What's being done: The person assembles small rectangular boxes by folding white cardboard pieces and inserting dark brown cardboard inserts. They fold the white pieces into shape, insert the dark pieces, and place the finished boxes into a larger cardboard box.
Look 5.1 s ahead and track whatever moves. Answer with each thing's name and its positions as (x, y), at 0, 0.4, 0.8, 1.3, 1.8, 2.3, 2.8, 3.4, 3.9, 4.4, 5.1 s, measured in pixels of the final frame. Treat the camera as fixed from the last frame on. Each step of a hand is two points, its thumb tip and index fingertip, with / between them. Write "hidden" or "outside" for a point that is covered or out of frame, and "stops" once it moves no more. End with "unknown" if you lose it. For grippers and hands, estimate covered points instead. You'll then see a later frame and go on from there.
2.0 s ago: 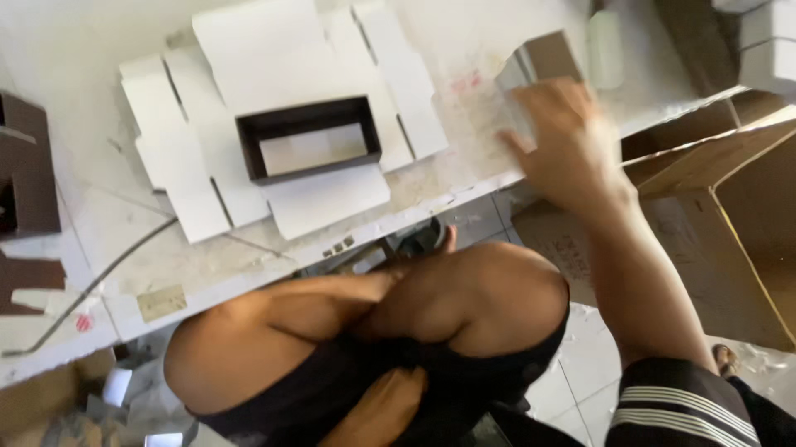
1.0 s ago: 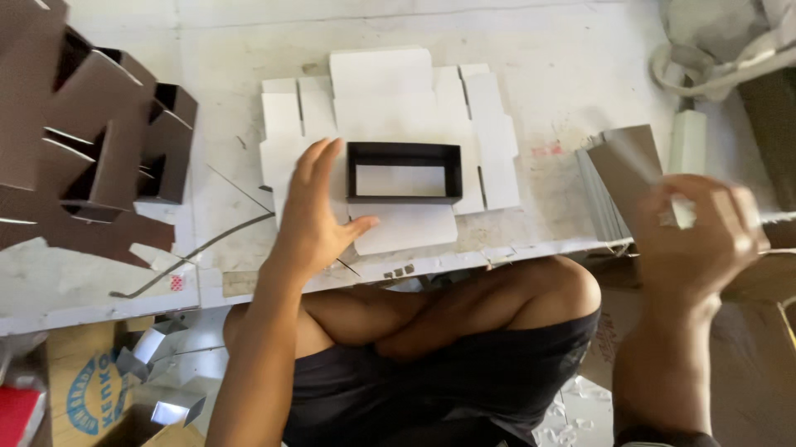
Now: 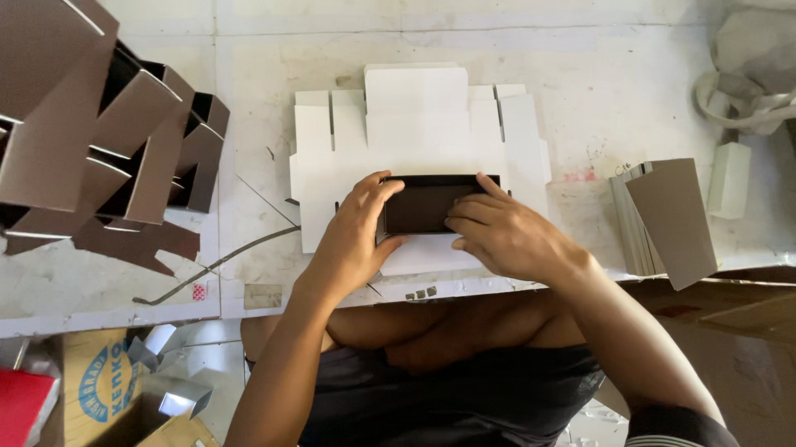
dark brown folded box: (439, 204) (439, 206) (441, 206) (440, 205) (441, 195) (391, 219) outside hidden hidden hidden hidden
dark brown cardboard insert: (434, 209) (438, 210) (437, 206) (436, 209) (436, 209) (383, 231) hidden hidden hidden hidden hidden
left hand: (400, 241)/(401, 184) (402, 250)/(389, 210) (402, 244)/(389, 205) (407, 248)/(393, 205) (408, 242)/(408, 198) (344, 264)/(315, 190) (405, 273)/(390, 222) (421, 280)/(419, 247) (412, 280)/(414, 237) (402, 284)/(406, 229) (411, 271)/(400, 234)
right hand: (447, 241)/(452, 226) (466, 240)/(469, 221) (468, 230)/(467, 222) (469, 237)/(467, 221) (471, 236)/(470, 218) (466, 242)/(449, 224) outside (202, 115)/(161, 31) (463, 276)/(457, 226) (464, 256)/(459, 223) (466, 243)/(470, 231)

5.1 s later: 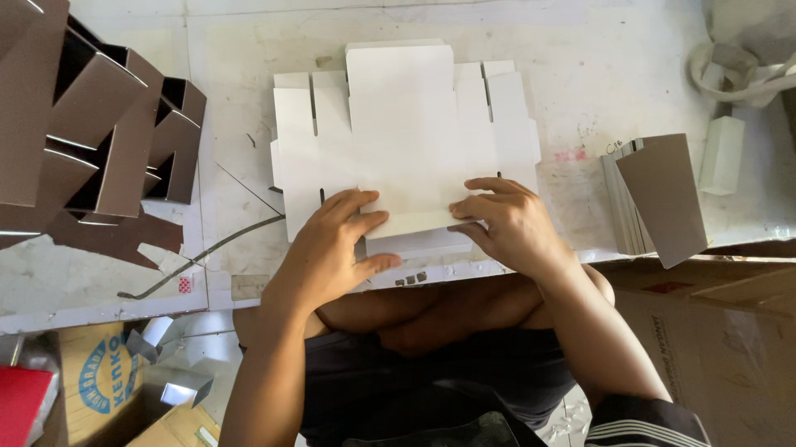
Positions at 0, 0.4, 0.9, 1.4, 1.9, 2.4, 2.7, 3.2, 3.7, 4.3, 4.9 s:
dark brown cardboard insert: (662, 199) (662, 199) (662, 199) (662, 199) (662, 199) (662, 199) (662, 199) (662, 199) (662, 199) (662, 199) (595, 252)
white die-cut box blank with brown back: (404, 149) (405, 146) (404, 148) (408, 150) (407, 151) (406, 148) (404, 149) (431, 119) (413, 123) stops
left hand: (398, 257)/(386, 220) (386, 208)/(378, 197) (393, 226)/(405, 215) (399, 254)/(403, 208) (393, 212)/(409, 194) (415, 162)/(407, 113) (414, 165)/(408, 117) (415, 145)/(437, 147) (402, 183)/(390, 174) (422, 244)/(416, 217) (427, 243)/(417, 218)
right hand: (455, 227)/(458, 215) (465, 205)/(459, 191) (447, 195)/(434, 180) (432, 228)/(426, 203) (420, 205)/(426, 188) (416, 150)/(412, 104) (415, 154)/(412, 97) (589, 175)/(637, 127) (450, 222)/(466, 207) (429, 206)/(449, 150) (568, 279)/(592, 250)

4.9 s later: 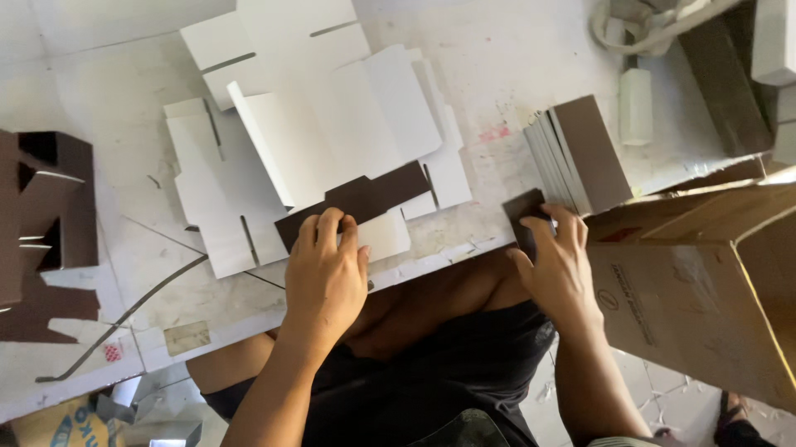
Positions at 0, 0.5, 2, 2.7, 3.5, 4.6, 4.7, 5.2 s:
dark brown cardboard insert: (530, 223) (504, 160) (500, 168) stops
white die-cut box blank with brown back: (326, 124) (324, 126) (307, 138) (296, 130) (318, 136) (295, 191) (291, 175) (297, 156)
left hand: (363, 250)/(347, 227) (357, 243)/(345, 222) (369, 245)/(361, 217) (287, 247)/(198, 236) (330, 265)/(245, 222) (188, 177)/(178, 165) (191, 169)/(180, 159) (345, 252)/(325, 219)
right hand: (511, 255)/(526, 222) (474, 197)/(492, 157) (408, 220)/(393, 199) (406, 195)/(398, 174) (348, 260)/(340, 229) (380, 314)/(347, 216) (375, 264)/(356, 232) (345, 192)/(342, 151)

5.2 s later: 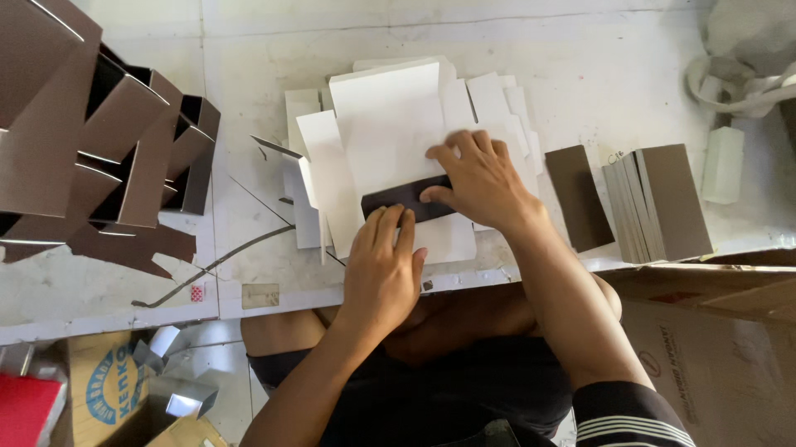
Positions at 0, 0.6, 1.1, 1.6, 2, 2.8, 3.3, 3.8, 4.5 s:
white die-cut box blank with brown back: (396, 155) (401, 153) (400, 157) (397, 162) (397, 163) (392, 148) (429, 148) (405, 108) (404, 116)
left hand: (422, 249)/(412, 215) (429, 260)/(411, 221) (427, 263)/(410, 221) (414, 232)/(408, 204) (393, 202)/(393, 198) (388, 193)/(397, 174) (400, 163)/(416, 128) (388, 201)/(395, 181) (410, 215)/(399, 197)
right hand: (427, 196)/(431, 158) (439, 215)/(462, 149) (454, 212)/(469, 144) (443, 218)/(434, 185) (432, 182)/(432, 181) (548, 134)/(535, 117) (493, 211)/(474, 216) (422, 191)/(427, 167) (416, 198)/(404, 157)

